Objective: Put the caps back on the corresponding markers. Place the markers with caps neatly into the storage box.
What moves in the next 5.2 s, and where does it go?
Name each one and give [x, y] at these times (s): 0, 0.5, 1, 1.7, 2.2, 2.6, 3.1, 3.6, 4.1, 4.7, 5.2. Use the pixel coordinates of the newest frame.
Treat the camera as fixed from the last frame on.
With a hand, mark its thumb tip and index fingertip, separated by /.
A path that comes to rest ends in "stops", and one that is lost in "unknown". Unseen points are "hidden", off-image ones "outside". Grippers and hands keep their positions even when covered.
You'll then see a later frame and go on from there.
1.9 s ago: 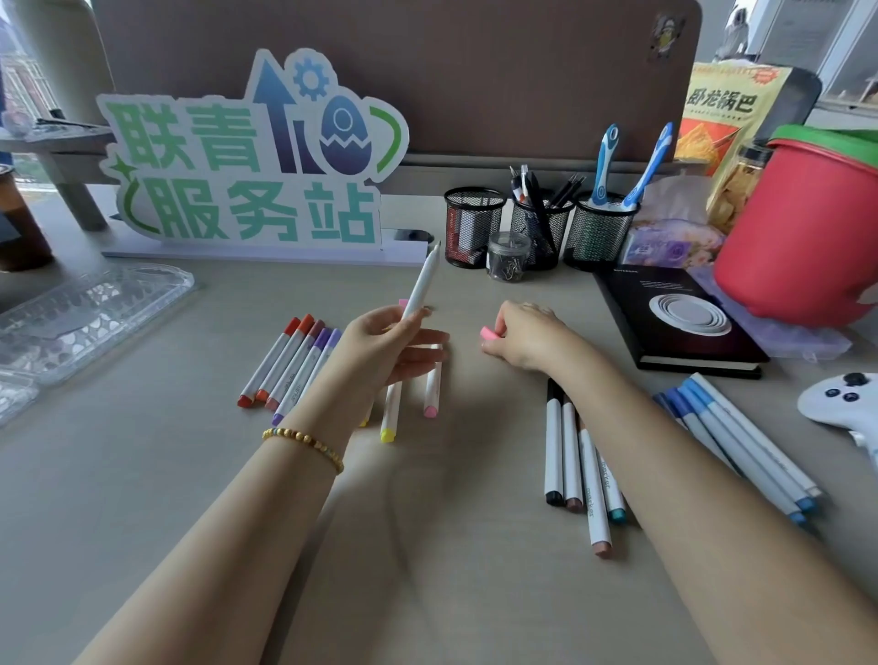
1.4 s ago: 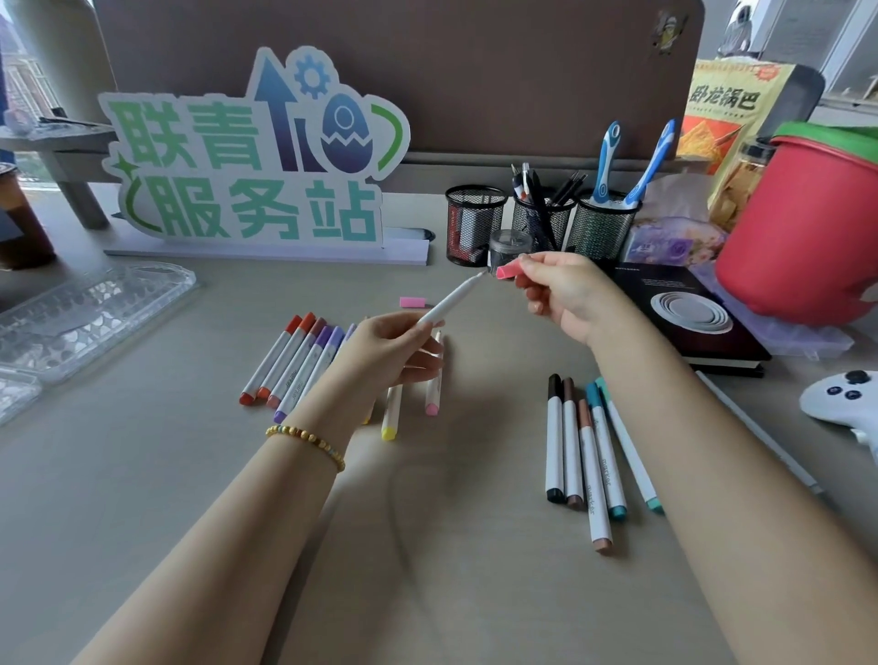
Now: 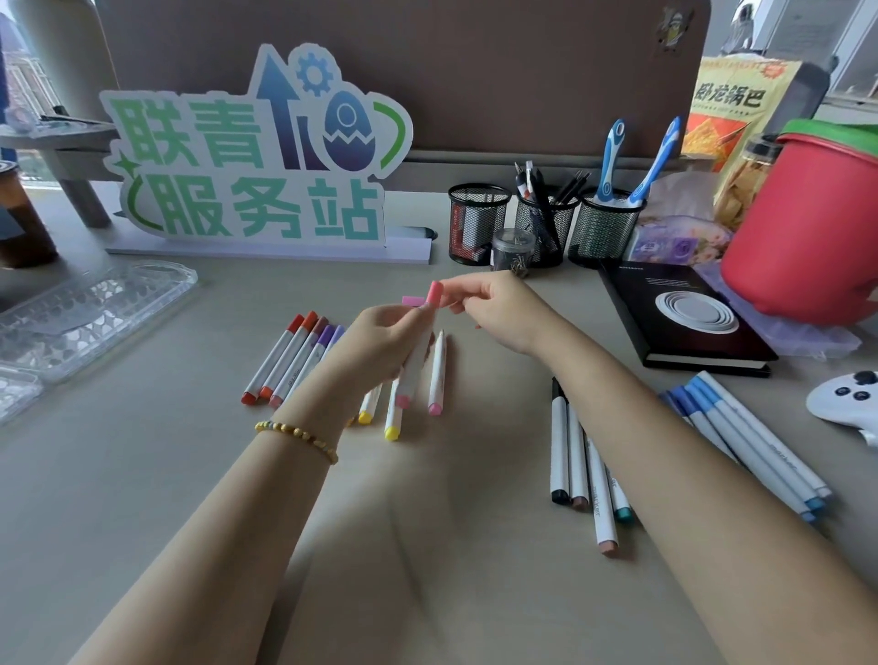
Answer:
white marker with coral-pink end: [417, 347] [409, 388] stops
coral-pink marker cap: [434, 293] [413, 344] stops
white marker with pink end: [438, 373] [438, 373] [437, 362] [359, 285] [416, 299] [441, 318] [445, 321] [436, 316] [440, 314] [424, 388] [424, 388]
pink marker cap: [413, 300] [413, 300] [413, 300] [413, 301] [458, 270] [502, 270] [478, 279] [460, 274] [469, 264] [425, 345] [425, 345]
left hand: [433, 300]/[429, 343] [422, 337]/[400, 355] [446, 350]/[421, 354] [367, 289]/[386, 306] [422, 296]/[436, 307] [443, 313]/[452, 336] [448, 320]/[462, 331] [430, 315]/[449, 327] [440, 311]/[455, 329] [300, 309]/[317, 305] [37, 378]/[34, 354]
right hand: [473, 302]/[430, 292] [485, 327]/[457, 326] [508, 310]/[481, 311] [407, 304]/[409, 297] [463, 257]/[458, 269] [508, 249]/[499, 262] [484, 257]/[467, 269] [470, 262]/[452, 265] [463, 265]/[458, 263] [425, 333]/[437, 332] [205, 321]/[218, 304]

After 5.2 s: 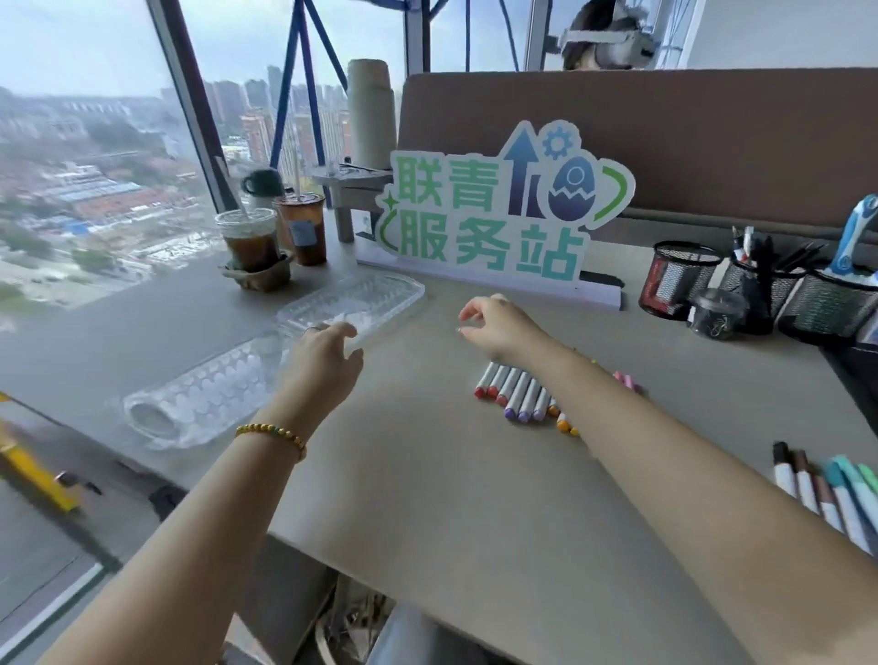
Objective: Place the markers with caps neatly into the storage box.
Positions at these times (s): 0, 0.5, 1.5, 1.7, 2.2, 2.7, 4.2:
clear plastic storage box: [285, 343] [302, 340] [531, 273] [573, 297] [562, 305] [574, 320] [577, 332]
left hand: [359, 344]/[353, 327] [279, 379]/[285, 376] [449, 298]/[470, 287] [488, 302]/[519, 281] [482, 306]/[494, 298] [510, 313]/[506, 311] [509, 346]/[484, 360]
right hand: [458, 326]/[462, 314] [388, 331]/[363, 316] [657, 321]/[614, 308] [675, 329]/[638, 313] [644, 368]/[627, 356] [648, 346]/[641, 349] [613, 347]/[601, 353]

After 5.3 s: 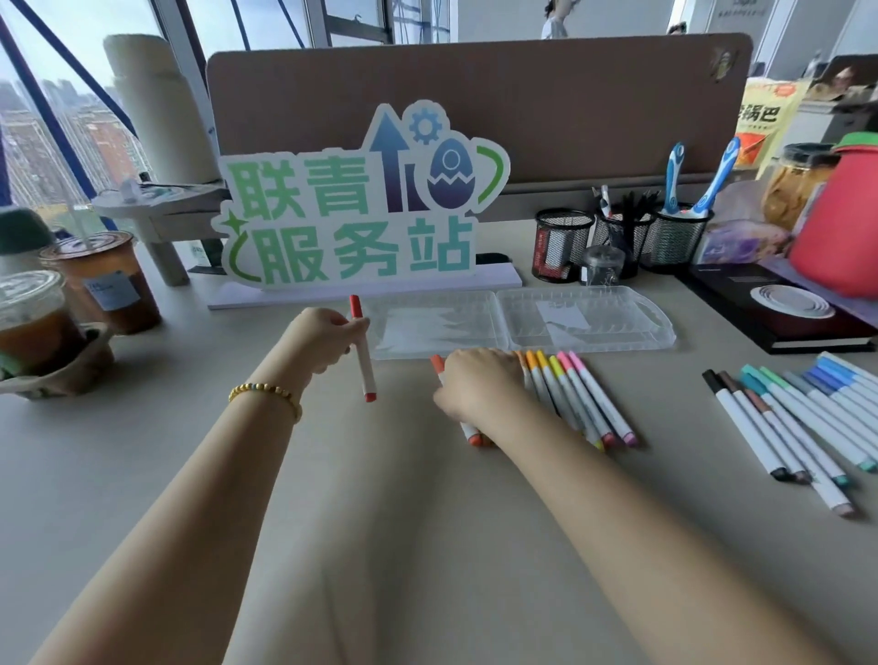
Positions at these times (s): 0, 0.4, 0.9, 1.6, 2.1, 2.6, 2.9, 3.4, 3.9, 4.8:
red-capped marker: [362, 348] [363, 308] [372, 319] stops
red-orange-capped marker: [457, 400] [444, 325] [422, 301] [397, 309] [386, 320] [379, 320] stops
dusty-rose-capped marker: [477, 399] [477, 399] [477, 399] [477, 399] [477, 399] [477, 399] [477, 399] [477, 399] [477, 399] [413, 398]
left hand: [367, 320]/[357, 351] [370, 283]/[352, 305] [377, 296]/[360, 319] [368, 318]/[380, 307] [369, 314]/[380, 306] [362, 315]/[376, 305] [363, 317]/[373, 306] [369, 316]/[380, 304] [433, 294]/[430, 294] [450, 372]/[424, 370]
right hand: [453, 385]/[460, 388] [437, 315]/[455, 326] [418, 288]/[425, 303] [398, 297]/[402, 306] [389, 314]/[390, 315] [380, 310]/[385, 319] [371, 307]/[395, 318] [370, 320]/[373, 311] [496, 315]/[491, 322] [488, 371]/[507, 366]

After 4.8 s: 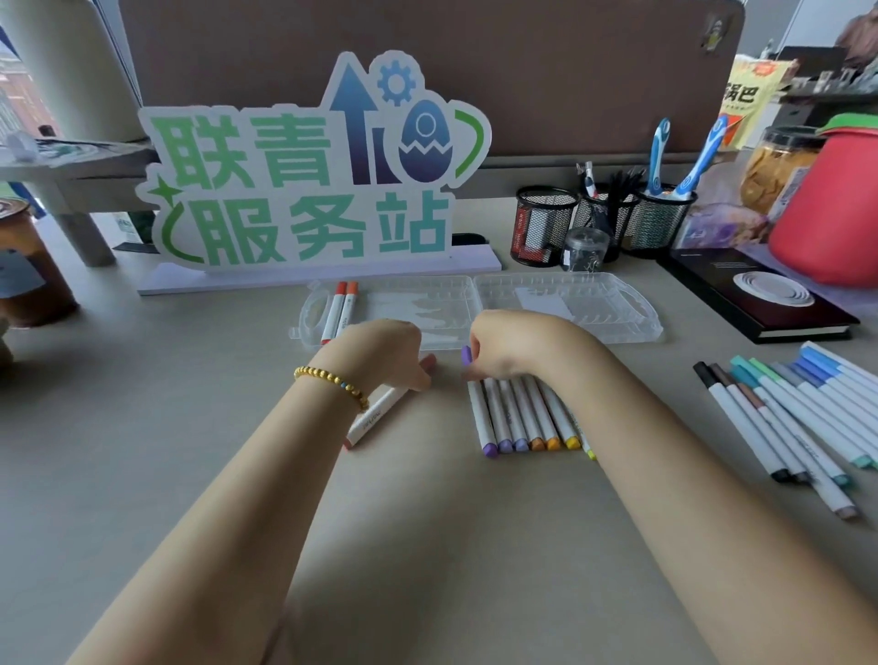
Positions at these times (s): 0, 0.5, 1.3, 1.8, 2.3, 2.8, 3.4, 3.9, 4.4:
dusty-rose-capped marker: [388, 400] [355, 330] [359, 305] [360, 314] stops
purple-capped marker: [477, 403] [458, 397] [424, 301] [407, 292] [386, 294] [368, 308] stops
left hand: [428, 367]/[399, 366] [354, 302]/[357, 318] [367, 278]/[357, 286] [367, 309]/[371, 290] [363, 304]/[365, 277] [351, 305]/[358, 281] [346, 307]/[352, 282] [389, 289]/[389, 285] [492, 359]/[462, 381]
right hand: [471, 367]/[494, 363] [442, 375]/[460, 379] [419, 279]/[422, 298] [412, 271]/[409, 288] [388, 274]/[400, 281] [364, 287]/[381, 291] [364, 309]/[373, 301] [467, 291]/[462, 297] [506, 322]/[524, 336]

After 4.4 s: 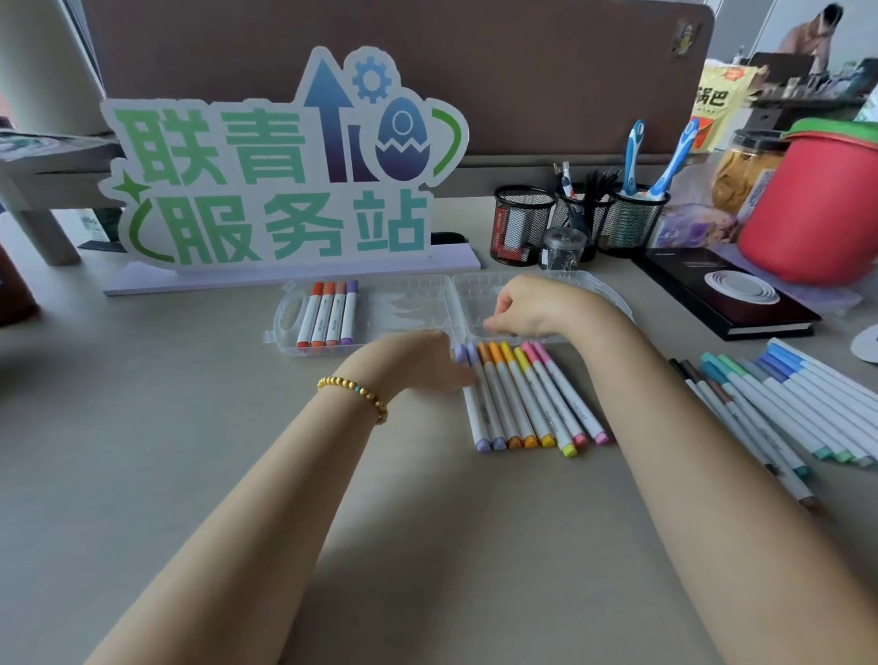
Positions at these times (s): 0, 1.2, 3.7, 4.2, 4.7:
lavender-capped marker: [472, 399] [355, 291] [362, 313] stops
pale-lilac-capped marker: [486, 396] [447, 332] [368, 303] [370, 311] [374, 312]
left hand: [470, 358]/[439, 380] [365, 256]/[343, 288] [353, 301]/[353, 278] [357, 303]/[354, 283] [471, 317]/[454, 335]
right hand: [483, 322]/[502, 335] [431, 307]/[444, 323] [367, 293]/[379, 316] [372, 307]/[370, 295] [515, 319]/[510, 327]

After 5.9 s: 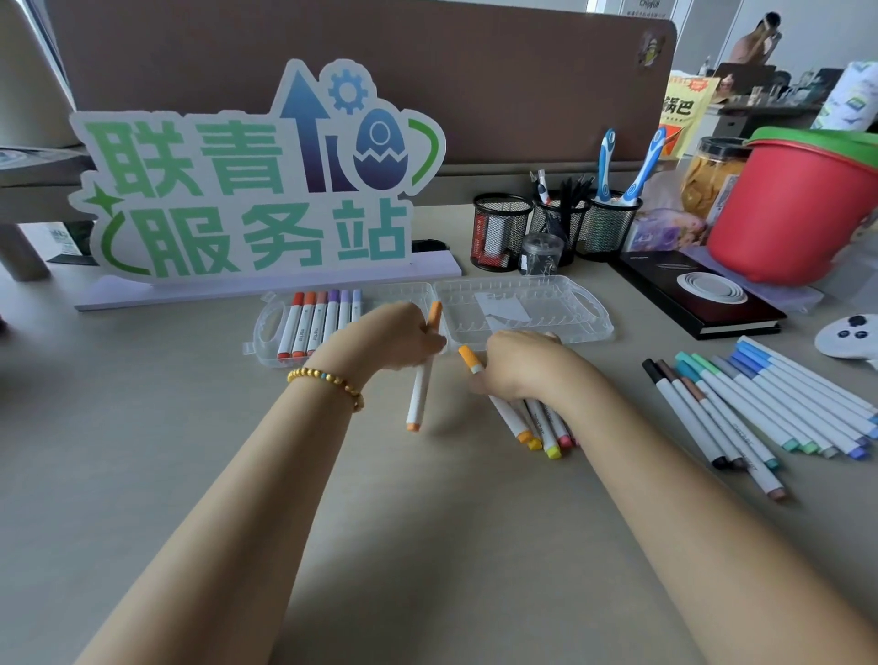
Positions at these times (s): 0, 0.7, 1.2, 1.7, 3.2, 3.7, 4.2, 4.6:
ochre-capped marker: [424, 366] [368, 300] [370, 324] stops
orange-capped marker: [497, 395] [441, 297] [428, 298] [412, 292] [380, 319] stops
golden-yellow-capped marker: [514, 400] [514, 400] [514, 400] [514, 400] [514, 400] [514, 400] [496, 401] [460, 391]
left hand: [439, 329]/[416, 353] [378, 271]/[352, 298] [374, 287]/[343, 281] [364, 329]/[370, 291] [359, 311]/[358, 291] [449, 349]/[442, 345] [498, 382]/[472, 369] [465, 375]/[440, 401]
right hand: [480, 368]/[500, 375] [429, 282]/[455, 285] [419, 279]/[438, 290] [406, 273]/[422, 288] [374, 313]/[372, 307] [512, 334]/[505, 329] [521, 359]/[527, 361] [502, 379]/[535, 372]

